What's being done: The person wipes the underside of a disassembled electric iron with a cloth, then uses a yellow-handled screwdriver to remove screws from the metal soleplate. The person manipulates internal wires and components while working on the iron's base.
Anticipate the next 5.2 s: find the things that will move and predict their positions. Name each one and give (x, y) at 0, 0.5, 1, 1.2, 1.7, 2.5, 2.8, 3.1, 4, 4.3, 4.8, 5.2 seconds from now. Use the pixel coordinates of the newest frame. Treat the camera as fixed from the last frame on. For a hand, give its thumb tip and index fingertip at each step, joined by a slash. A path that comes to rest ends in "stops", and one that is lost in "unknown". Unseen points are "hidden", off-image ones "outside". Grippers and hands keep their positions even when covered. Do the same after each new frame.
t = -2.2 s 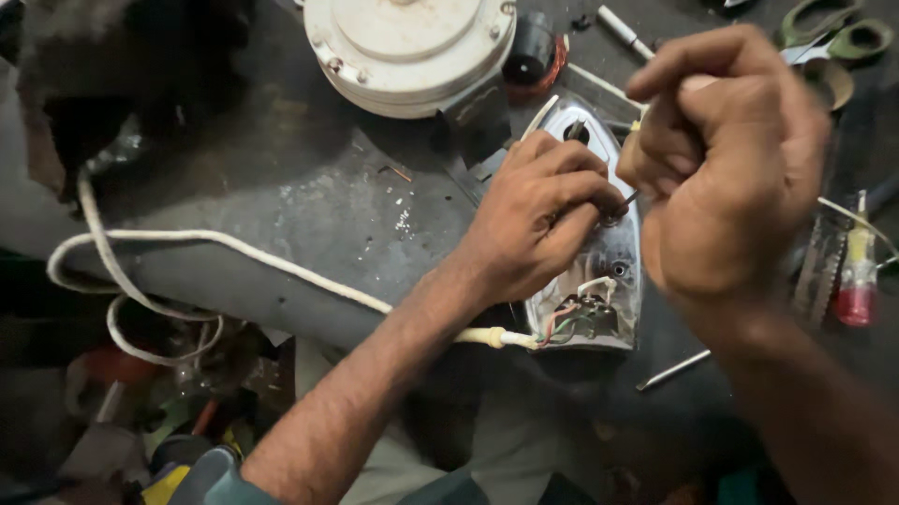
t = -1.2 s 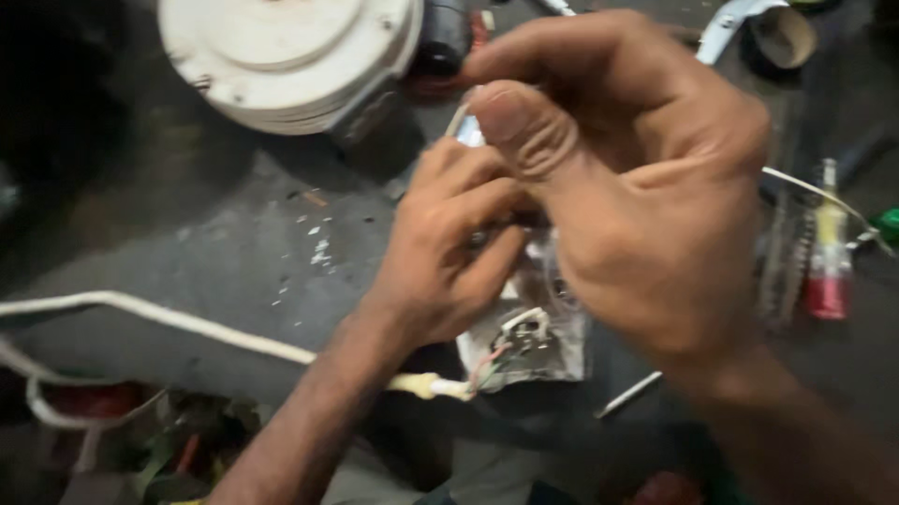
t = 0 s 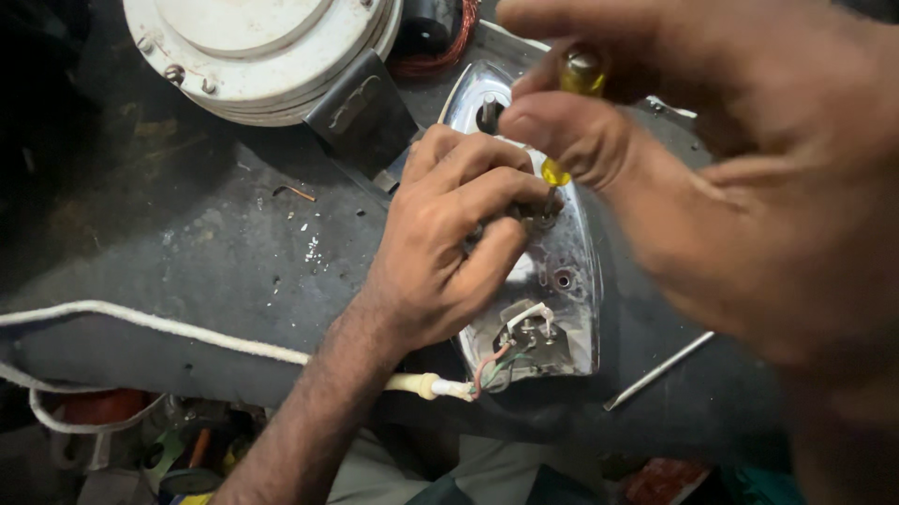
yellow-handled screwdriver: (560, 157) (559, 156) (557, 164) (543, 154) (559, 136) (543, 169) (562, 167) (548, 162) (560, 159) (556, 158) stops
left hand: (511, 220)/(538, 202) (516, 225)/(542, 203) (516, 225)/(538, 208) (516, 227)/(530, 201) (518, 225)/(536, 202) (518, 230)/(538, 206) (508, 219)/(520, 187) (86, 282)/(36, 236) outside outside outside (25, 316)/outside
right hand: (528, 117)/(530, 55) (528, 111)/(516, 67) (525, 120)/(499, 70) (508, 165)/(492, 107) (517, 156)/(507, 112) (514, 129)/(490, 44) (538, 113)/(526, 29) (532, 111)/(520, 20) (527, 114)/(515, 18) (528, 109)/(515, 23) (515, 107)/(508, 17) (512, 116)/(505, 28)

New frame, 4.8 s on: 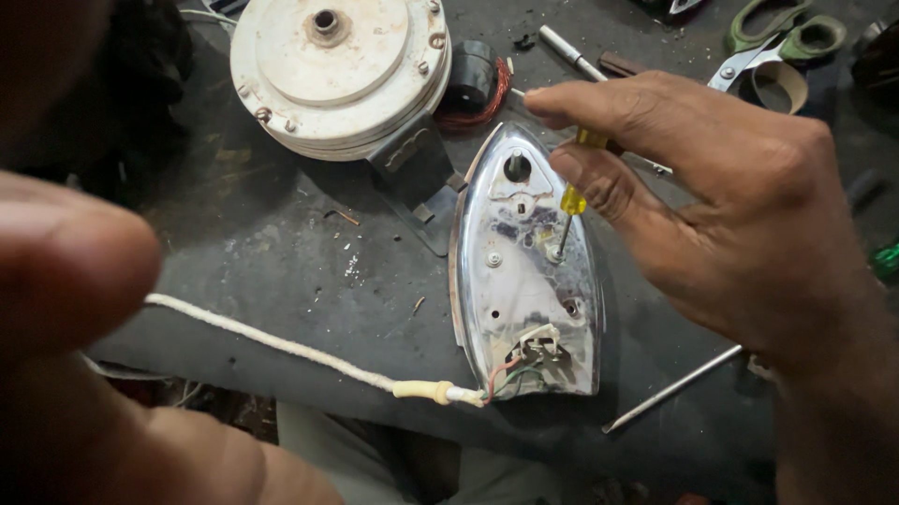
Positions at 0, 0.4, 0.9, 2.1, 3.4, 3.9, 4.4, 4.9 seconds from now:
yellow-handled screwdriver: (575, 196) (572, 199) (571, 201) (588, 188) (592, 193) (588, 210) (582, 186) (639, 139)
left hand: (78, 294)/(51, 238) (197, 277)/(179, 224) (463, 226)/(450, 184) (562, 258)/(556, 227) (548, 282)/(546, 236) (559, 268)/(552, 221) (557, 270)/(556, 234) (564, 283)/(567, 251)
right hand: (549, 161)/(548, 99) (546, 166)/(545, 106) (558, 173)/(570, 101) (558, 191)/(542, 142) (549, 214)/(525, 160) (569, 191)/(544, 148) (595, 172)/(561, 122) (680, 122)/(654, 89)

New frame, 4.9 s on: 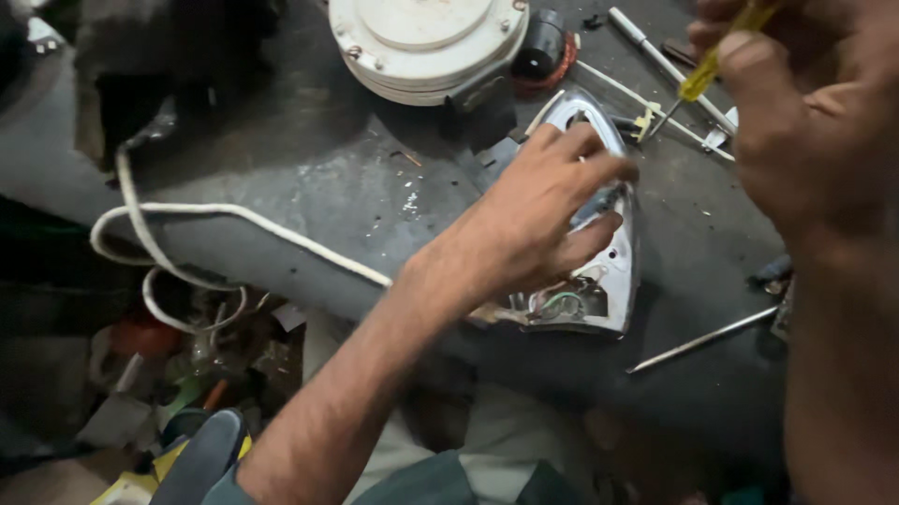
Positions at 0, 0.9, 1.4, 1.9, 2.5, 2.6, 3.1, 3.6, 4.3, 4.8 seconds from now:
yellow-handled screwdriver: (701, 77) (742, 42) (733, 48) (704, 79) (698, 81) (697, 82) (695, 84) (698, 86) (695, 87) (692, 93)
left hand: (608, 218)/(614, 188) (603, 219)/(600, 195) (587, 215)/(595, 214) (602, 217)/(587, 197) (623, 210)/(590, 196) (623, 217)/(600, 194) (622, 223)/(602, 208) (618, 220)/(596, 204) (609, 229)/(593, 223) (606, 213)/(580, 201)
right hand: (743, 62)/(724, 26) (752, 49)/(736, 2) (735, 46)/(726, 6) (708, 48)/outside (691, 57)/(712, 2) (691, 56)/(711, 1) (695, 55)/(711, 3) (702, 54)/outside (694, 55)/(711, 3) (699, 60)/(714, 10)

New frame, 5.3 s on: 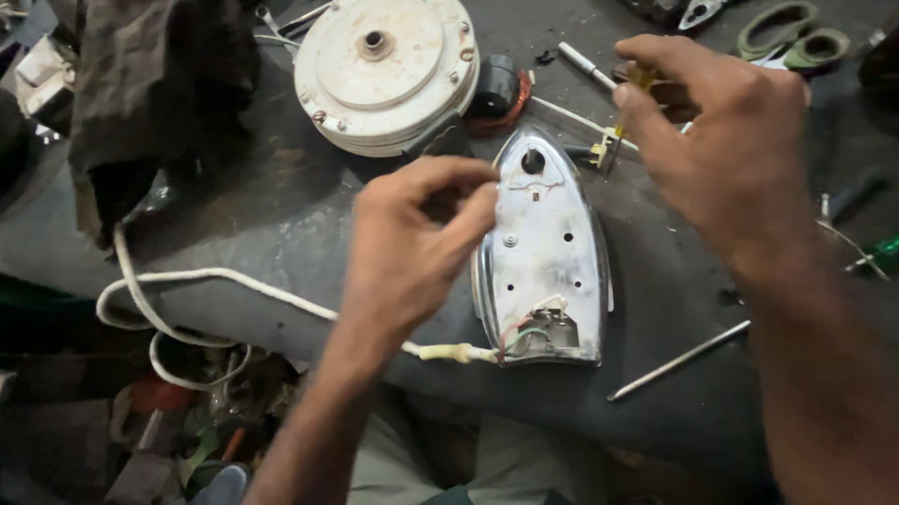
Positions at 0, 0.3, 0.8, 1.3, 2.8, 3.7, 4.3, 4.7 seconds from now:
yellow-handled screwdriver: (627, 116) (627, 115) (634, 101) (529, 170) (503, 197) (508, 195) (505, 196) (498, 195)
left hand: (491, 209)/(490, 192) (401, 226)/(395, 214) (406, 201)/(399, 178) (522, 269)/(517, 229) (528, 268)/(516, 236) (529, 267)/(518, 233) (522, 253)/(514, 232) (516, 247)/(510, 233)
right hand: (628, 95)/(631, 47) (633, 94)/(633, 50) (624, 96)/(637, 31) (523, 179)/(534, 99) (502, 169)/(480, 146) (514, 174)/(497, 154) (506, 187)/(493, 144) (478, 193)/(476, 150)

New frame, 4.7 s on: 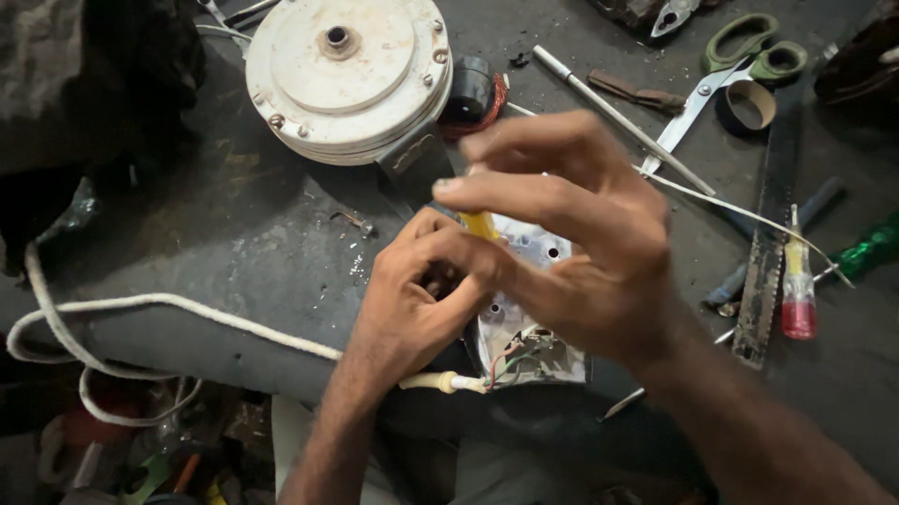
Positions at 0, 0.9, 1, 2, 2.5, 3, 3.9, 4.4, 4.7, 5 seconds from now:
yellow-handled screwdriver: (480, 224) (491, 219) (492, 218) (611, 160) (613, 168) (670, 90) (639, 94) (639, 98) (635, 108) (623, 111)
metal screw: (492, 258) (493, 257) (493, 256) (495, 254) hidden hidden (494, 255) (393, 218) (388, 230) (384, 239)
left hand: (493, 269)/(487, 254) (496, 274)/(490, 251) (496, 273)/(492, 251) (506, 264)/(496, 250) (518, 264)/(488, 250) (511, 264)/(496, 251) (507, 267)/(489, 254) (414, 240)/(394, 229) (384, 267)/(356, 260) (383, 267)/(356, 258)
right hand: (457, 221)/(456, 175) (464, 227)/(452, 179) (475, 208)/(456, 161) (644, 124)/(626, 91) (648, 119)/(637, 87) (666, 103)/(660, 71) (633, 104)/(635, 50) (631, 108)/(636, 52) (624, 111)/(625, 56) (620, 120)/(615, 69)

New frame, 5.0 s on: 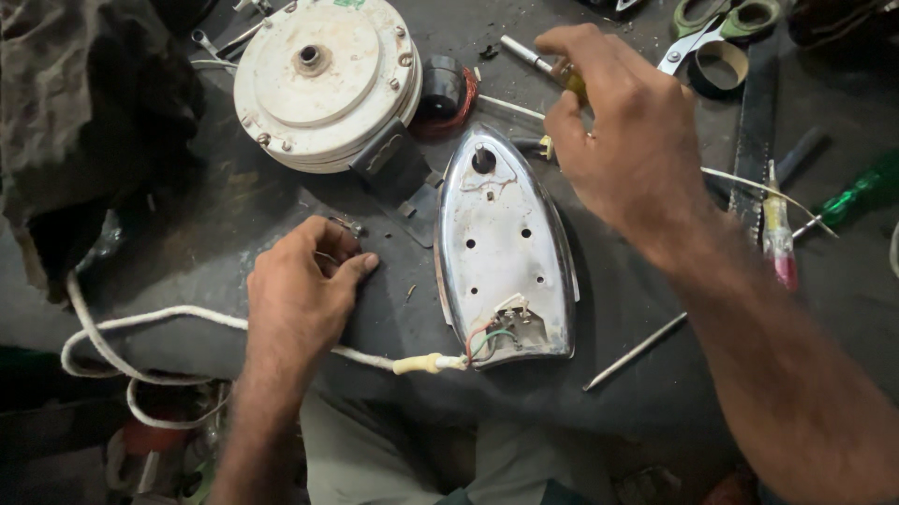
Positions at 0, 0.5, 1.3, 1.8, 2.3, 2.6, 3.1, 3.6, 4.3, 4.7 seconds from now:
yellow-handled screwdriver: (570, 81) (577, 93) (576, 96) (577, 96) (580, 141) (584, 133) (587, 149) (590, 164) (604, 182) (632, 150)
chrome iron cover: (503, 245) (503, 245) (502, 241) (512, 237) (511, 235) (513, 230) (526, 213) (521, 221) (508, 241) (516, 237)
white power cord: (242, 324) (242, 324) (242, 324) (242, 324) (242, 324) (242, 324) (240, 388) (414, 415) (122, 409) (122, 409)
left hand: (372, 260)/(347, 255) (455, 284)/(394, 235) (575, 320)/(458, 254) (585, 325)/(459, 257) (590, 337)/(446, 280) (574, 387)/(431, 306) (453, 385)/(432, 367) (454, 382)/(440, 365) (512, 389)/(462, 314) (518, 376)/(486, 308)
right hand: (570, 91)/(555, 42) (565, 103)/(553, 68) (568, 104)/(553, 74) (568, 102)/(557, 71) (508, 151)/(544, 102) (522, 156)/(543, 93) (534, 135)/(545, 65) (530, 142)/(532, 88) (563, 122)/(547, 98) (615, 153)/(610, 111)

